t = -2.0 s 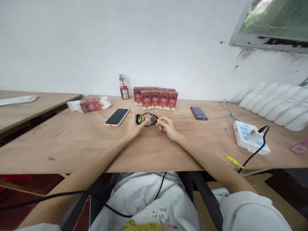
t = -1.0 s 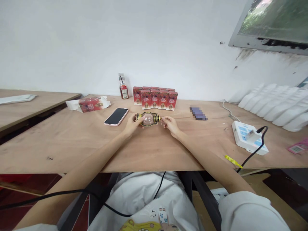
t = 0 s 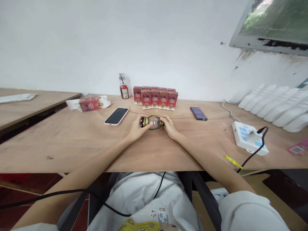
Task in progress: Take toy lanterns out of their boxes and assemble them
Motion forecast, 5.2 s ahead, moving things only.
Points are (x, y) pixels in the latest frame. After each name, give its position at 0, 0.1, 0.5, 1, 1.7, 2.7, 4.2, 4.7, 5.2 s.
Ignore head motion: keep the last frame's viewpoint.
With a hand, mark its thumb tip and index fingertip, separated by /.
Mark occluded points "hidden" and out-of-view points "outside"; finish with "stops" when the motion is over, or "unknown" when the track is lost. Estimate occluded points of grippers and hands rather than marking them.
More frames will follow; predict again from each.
black and gold toy lantern: (153, 123) (153, 123) (150, 121) (150, 120) (143, 117) (148, 127) (145, 122) (148, 125) (148, 127)
small white battery cover: hidden hidden hidden hidden (144, 117) (151, 128) (147, 122) (150, 125) (150, 127)
left hand: (153, 125)/(148, 119) (153, 125)/(148, 119) (151, 122)/(146, 118) (150, 122)/(144, 116) (144, 122)/(144, 112) (148, 128)/(153, 121) (145, 125)/(147, 117) (148, 128)/(153, 118) (149, 129)/(154, 121)
right hand: (160, 118)/(160, 117) (161, 118)/(161, 117) (160, 117)/(162, 116) (161, 116)/(160, 118) (169, 119)/(170, 119) (152, 129)/(153, 130) (165, 121)/(165, 122) (157, 121)/(156, 121) (152, 126)/(151, 127)

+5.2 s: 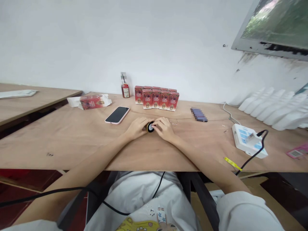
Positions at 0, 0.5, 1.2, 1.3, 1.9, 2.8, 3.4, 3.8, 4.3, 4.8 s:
small white battery cover: (151, 127) (152, 128) (174, 128) (176, 127) stops
right hand: (153, 126)/(152, 126) (153, 125)/(154, 127) (175, 126)/(175, 128) (175, 124)/(174, 125) (152, 128)/(153, 129) (152, 128)/(152, 128) (153, 127)/(152, 129) (165, 120)/(164, 121) (159, 130)/(158, 125) (157, 131)/(157, 130)

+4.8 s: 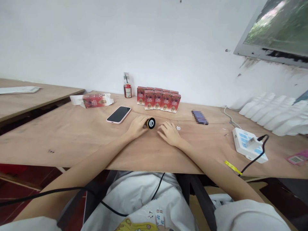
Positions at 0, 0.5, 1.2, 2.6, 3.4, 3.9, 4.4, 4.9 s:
black and gold toy lantern: (150, 123) (149, 116) (152, 114) (140, 109) stops
red cardboard lantern box: (149, 99) (149, 99) (149, 99) (149, 100) (154, 121) (153, 120) (152, 119) (151, 116)
left hand: (148, 126)/(152, 118) (159, 120)/(162, 119) (149, 116)/(153, 109) (145, 121)/(147, 122) (149, 121)/(150, 118) (148, 120)/(149, 117) (148, 120)/(147, 117) (144, 115)/(146, 114)
right hand: (158, 132)/(158, 131) (168, 121)/(167, 121) (163, 126)/(167, 124) (151, 100)/(149, 95) (170, 114)/(165, 112) (168, 116)/(165, 113) (173, 115)/(170, 111) (167, 119)/(163, 114)

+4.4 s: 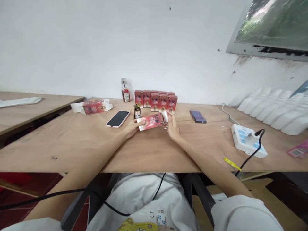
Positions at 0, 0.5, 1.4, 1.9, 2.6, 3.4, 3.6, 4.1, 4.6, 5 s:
red cardboard lantern box: (150, 121) (148, 118) (150, 120) (156, 124) (137, 102) (136, 112) (136, 113) (139, 114) (136, 112) (135, 110)
left hand: (146, 122)/(146, 120) (143, 117)/(144, 117) (144, 123)/(142, 114) (151, 135)/(151, 120) (139, 111)/(139, 110) (143, 120)/(143, 115) (144, 121)/(144, 117) (145, 124)/(145, 119) (142, 119)/(141, 116) (141, 119)/(141, 115)
right hand: (170, 116)/(167, 112) (164, 121)/(160, 116) (163, 122)/(161, 121) unknown

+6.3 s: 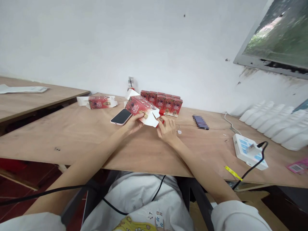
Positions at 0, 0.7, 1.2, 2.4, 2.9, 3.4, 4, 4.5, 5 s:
red toy lantern: (161, 117) (161, 117) (161, 117) (161, 117) (160, 118) (160, 119) (153, 121) (153, 123) (153, 124)
red cardboard lantern box: (142, 108) (147, 112) (152, 120) hidden (91, 109) stops
left hand: (145, 114)/(143, 113) (144, 120)/(144, 116) (151, 122)/(153, 118) unknown
right hand: (159, 127)/(155, 119) (168, 120)/(167, 116) (154, 126)/(156, 122) (163, 122)/(165, 113) (159, 129)/(157, 125) (159, 127)/(156, 118) (155, 127)/(156, 114) (155, 127)/(153, 123) (161, 122)/(161, 125)

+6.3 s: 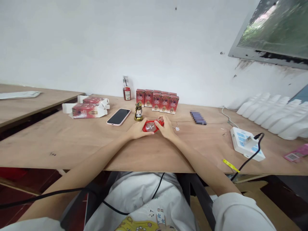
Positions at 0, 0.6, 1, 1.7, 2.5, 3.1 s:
red toy lantern: (151, 126) (149, 121) (147, 120) (148, 119) (145, 119) (143, 122)
left hand: (154, 133)/(151, 124) (152, 127)/(148, 119) (151, 125)/(147, 118) (150, 120)/(149, 116) (144, 117)/(147, 116) (143, 114)/(146, 117)
right hand: (156, 121)/(158, 120) (170, 112)/(168, 115) (178, 115)/(177, 117) (169, 119)/(169, 117) (153, 123)/(152, 123) (152, 124)/(151, 126)

